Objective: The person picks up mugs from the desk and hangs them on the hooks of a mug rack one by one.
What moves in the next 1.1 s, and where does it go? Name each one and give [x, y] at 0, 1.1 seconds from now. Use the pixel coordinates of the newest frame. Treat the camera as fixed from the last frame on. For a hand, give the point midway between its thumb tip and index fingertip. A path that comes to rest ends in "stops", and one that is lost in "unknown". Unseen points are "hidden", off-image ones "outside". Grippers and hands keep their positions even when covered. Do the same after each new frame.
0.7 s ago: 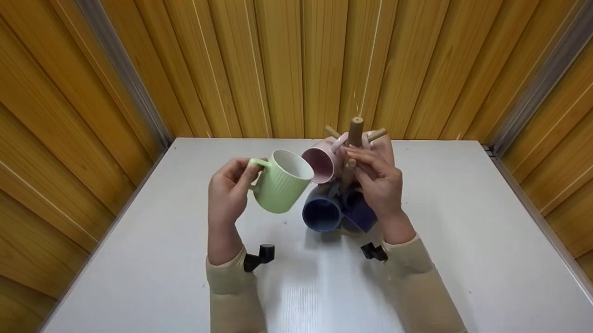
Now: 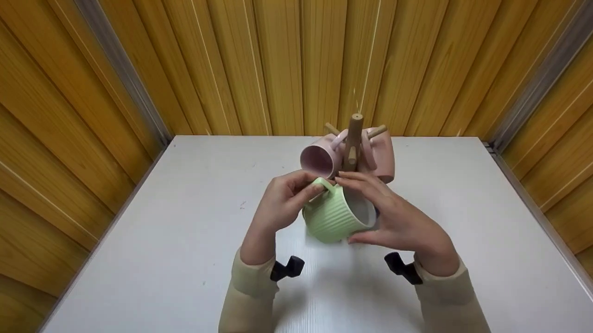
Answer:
green ribbed mug: [337, 213] [358, 186]
right hand: [348, 215] [371, 179]

